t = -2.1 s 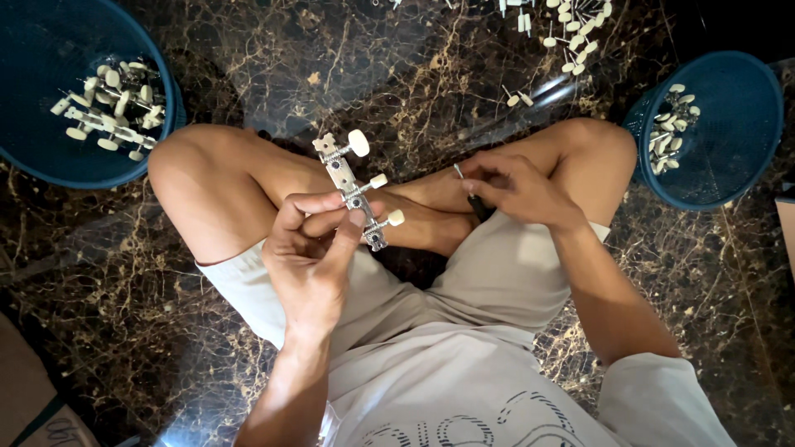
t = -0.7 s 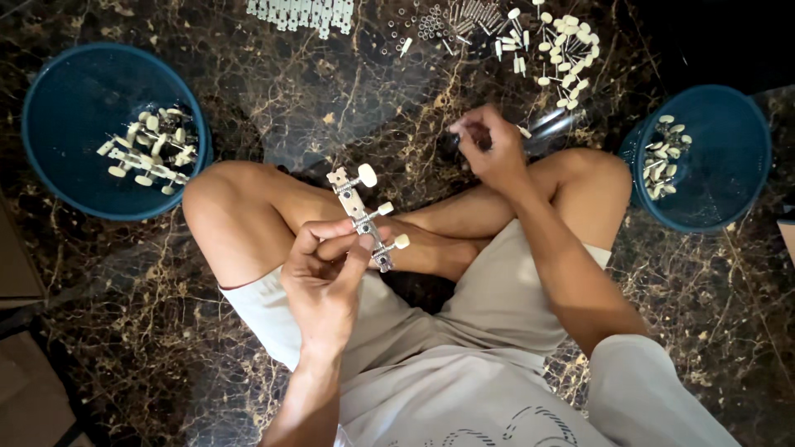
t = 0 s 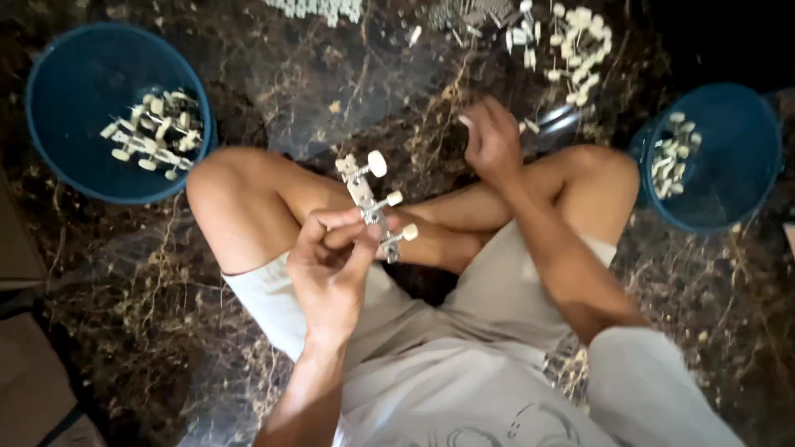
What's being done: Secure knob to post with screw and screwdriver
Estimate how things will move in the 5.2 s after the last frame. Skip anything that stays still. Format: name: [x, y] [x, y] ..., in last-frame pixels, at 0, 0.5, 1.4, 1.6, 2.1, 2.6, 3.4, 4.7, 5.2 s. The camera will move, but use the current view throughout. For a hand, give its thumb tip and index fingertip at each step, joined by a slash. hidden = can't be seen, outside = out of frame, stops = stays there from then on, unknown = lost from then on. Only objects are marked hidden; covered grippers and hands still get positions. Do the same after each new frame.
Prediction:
metal guitar tuner plate with three cream knobs: [369, 209] [357, 206] [400, 207] [396, 210] [400, 212] [405, 211] [420, 210] [418, 198] [418, 195]
black-handled screwdriver: [477, 133] [468, 132] [441, 427] [456, 389] [532, 352] [514, 349] [503, 295] [466, 283] [461, 273]
left hand: [382, 228]/[368, 214] [372, 225]/[357, 211] [408, 233]/[389, 220] [402, 235]/[384, 224] [405, 233]/[390, 223] [410, 236]/[393, 225] [423, 233]/[411, 223] [421, 215]/[409, 213] [423, 213]/[411, 207]
right hand: [467, 112]/[461, 120] [515, 99]/[518, 100] [464, 432]/[446, 419] [472, 405]/[452, 394] [497, 360]/[515, 328] [488, 352]/[497, 329] [485, 312]/[462, 266] [529, 333]/[486, 286] [489, 329]/[506, 319]

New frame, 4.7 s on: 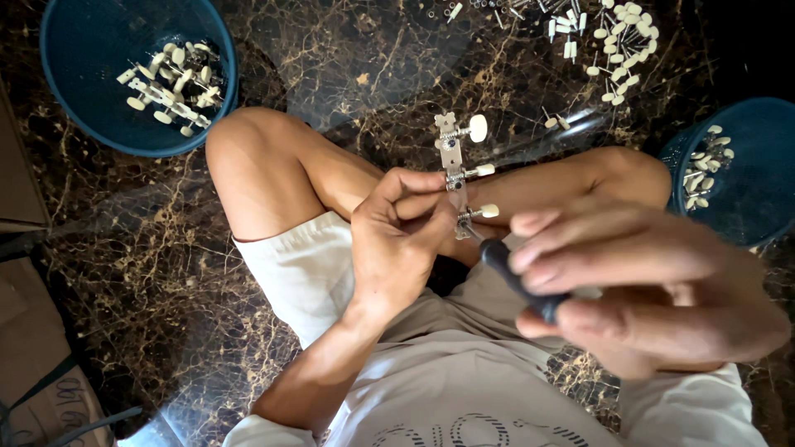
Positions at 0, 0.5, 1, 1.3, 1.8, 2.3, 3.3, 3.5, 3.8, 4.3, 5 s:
metal guitar tuner plate with three cream knobs: [455, 176] [456, 173] [457, 172] [459, 172] [461, 172] [419, 153] [409, 193] [423, 203] [425, 204] [422, 201] [422, 197]
black-handled screwdriver: [509, 268] [509, 256] [511, 253] [517, 258] [505, 255] [521, 232] [494, 275] [494, 279] [498, 285] [496, 277] [496, 269]
left hand: [456, 195]/[443, 191] [458, 193]/[445, 185] [460, 191]/[447, 186] [462, 192]/[449, 184] [462, 191]/[450, 185] [428, 176]/[426, 165] [385, 190]/[402, 172] [396, 204]/[417, 182] [400, 210]/[415, 180] [394, 217]/[411, 179] [396, 206]/[410, 174]
right hand: [571, 328]/[534, 272] [529, 319]/[560, 309] [566, 318]/[571, 278] [531, 317]/[579, 306] [517, 323]/[542, 295] [561, 255]/[533, 237] [502, 288]/[478, 268] [501, 289]/[476, 277] [507, 296]/[477, 282] [507, 303]/[472, 285] [491, 301]/[465, 267]

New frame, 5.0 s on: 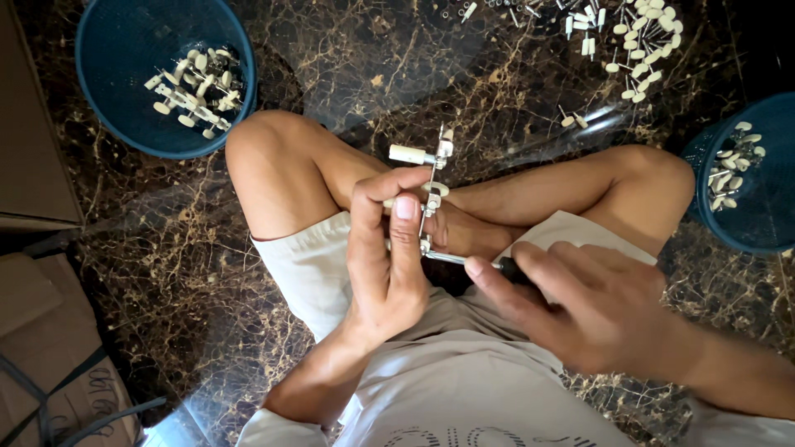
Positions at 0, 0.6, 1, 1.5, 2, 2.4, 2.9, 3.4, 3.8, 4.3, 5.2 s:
metal guitar tuner plate with three cream knobs: [432, 196] [442, 195] [450, 190] [450, 191] [458, 186] [460, 186] [448, 190] [457, 187] [464, 192] [462, 188] [512, 203]
black-handled screwdriver: [507, 268] [514, 264] [521, 263] [526, 260] [537, 263] [531, 264] [521, 261] [536, 264] [533, 267] [526, 259] [569, 230]
left hand: [406, 205]/[421, 173] [413, 207]/[427, 176] [423, 200]/[436, 168] [428, 202]/[442, 178] [433, 194]/[447, 164] [436, 199]/[451, 171] [424, 200]/[438, 172] [433, 198]/[446, 168] [439, 205]/[455, 177] [437, 199]/[450, 168] [508, 228]/[512, 200]
right hand: [502, 300]/[476, 265] [522, 270]/[473, 260] [543, 285]/[469, 258] [512, 271]/[467, 254] [487, 271]/[471, 240] [516, 273]/[471, 252] [537, 273]/[465, 253] [490, 275]/[465, 241] [543, 274]/[467, 258] [536, 276]/[466, 251] [536, 249]/[523, 207]

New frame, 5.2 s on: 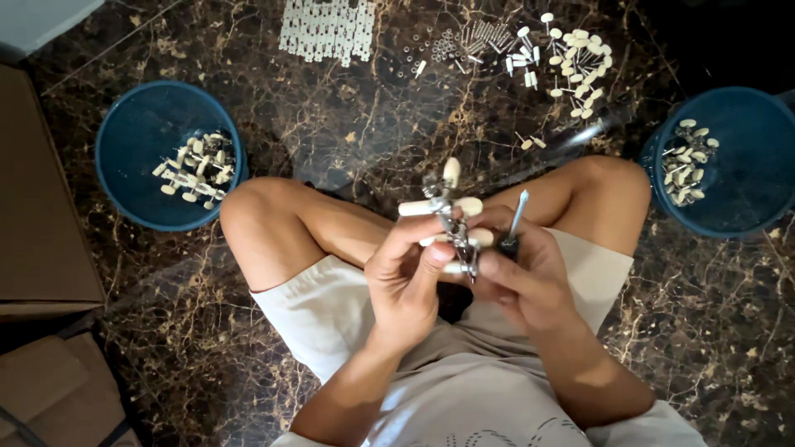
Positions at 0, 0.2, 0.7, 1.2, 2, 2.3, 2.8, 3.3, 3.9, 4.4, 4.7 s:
metal guitar tuner plate with three cream knobs: [453, 226] [463, 227] [470, 213] [439, 219] [448, 226] [445, 223] [441, 221] [439, 224] stops
black-handled screwdriver: [509, 242] [523, 238] [510, 227] [515, 272] [514, 275] [512, 255] [509, 288] [508, 245] [529, 290] [517, 285] [507, 279]
left hand: [449, 247]/[451, 223] [457, 246]/[455, 215] [447, 231]/[449, 214] [406, 214]/[448, 198] [427, 216]/[469, 215] [424, 212]/[466, 212] [424, 209]/[459, 211] [419, 211]/[454, 211] [416, 217]/[453, 216] [417, 209]/[456, 211] [416, 209]/[458, 209]
right hand: [483, 263]/[469, 228] [491, 260]/[479, 234] [495, 250]/[480, 230] [459, 271]/[465, 241] [459, 267]/[460, 266] [457, 252]/[459, 267] [452, 275]/[443, 255] [464, 253]/[464, 275] [460, 276]/[460, 259] [447, 270]/[452, 257] [444, 275]/[463, 284]

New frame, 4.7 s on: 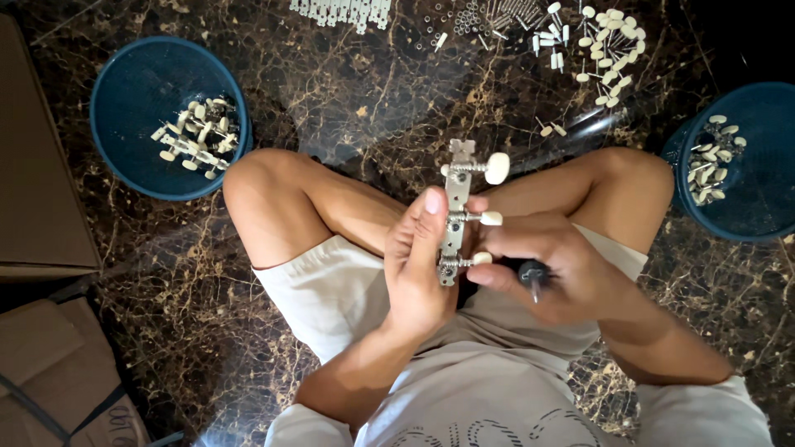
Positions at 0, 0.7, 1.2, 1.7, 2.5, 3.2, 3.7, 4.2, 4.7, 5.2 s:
metal guitar tuner plate with three cream knobs: [456, 214] [454, 213] [481, 214] [480, 252] [466, 261] [467, 228] [441, 233] [436, 231] [427, 226] [437, 232]
black-handled screwdriver: [533, 274] [533, 278] [560, 226] [562, 267] [542, 330] [538, 311] [512, 315] [523, 290] [509, 297] [517, 281]
left hand: [437, 194]/[482, 196] [431, 194]/[473, 206] [470, 251]/[464, 186] [476, 257]/[493, 236] [481, 270]/[487, 261] [428, 223]/[429, 187] [422, 172]/[462, 146] [416, 175]/[457, 146] [394, 163]/[446, 152] [411, 171]/[460, 159]
right hand: [466, 266]/[484, 277] [462, 266]/[475, 264] [523, 230]/[510, 255] [504, 283]/[495, 295] [495, 287]/[481, 264] [493, 266]/[484, 249] [469, 274]/[465, 250] [472, 268]/[463, 247] [461, 286]/[464, 229] [472, 257]/[473, 276]

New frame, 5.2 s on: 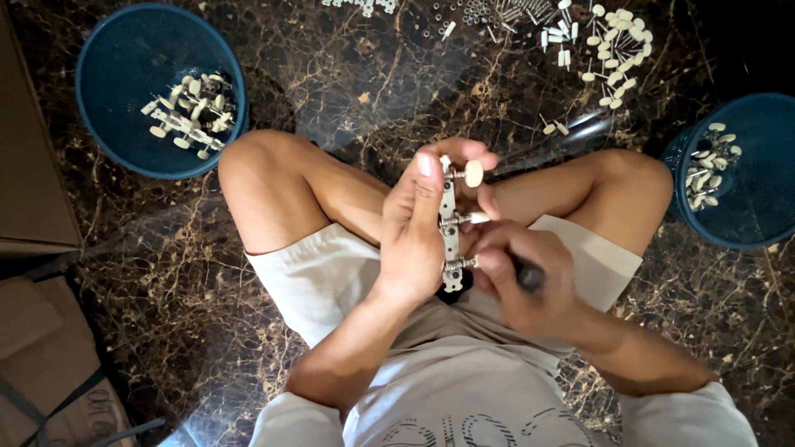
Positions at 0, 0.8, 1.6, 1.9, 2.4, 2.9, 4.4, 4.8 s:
metal guitar tuner plate with three cream knobs: [451, 223] [451, 210] [458, 236] [452, 236] [460, 242] [454, 239] [467, 251] [465, 248]
black-handled screwdriver: [529, 277] [536, 237] [541, 294] [524, 322] [548, 285] [525, 311] [523, 269] [532, 271]
left hand: [429, 160]/[478, 150] [415, 152]/[448, 147] [449, 175]/[492, 162] [443, 172]/[491, 158] [454, 182]/[506, 164] [449, 171]/[502, 159] [465, 206]/[525, 180] [469, 201]/[519, 175]
right hand: [486, 251]/[482, 271] [493, 215]/[496, 241] [480, 285]/[479, 274] [468, 286]/[472, 267] [477, 290]/[481, 301] [466, 294]/[469, 274] [486, 286]/[487, 318] [478, 295]/[473, 287]

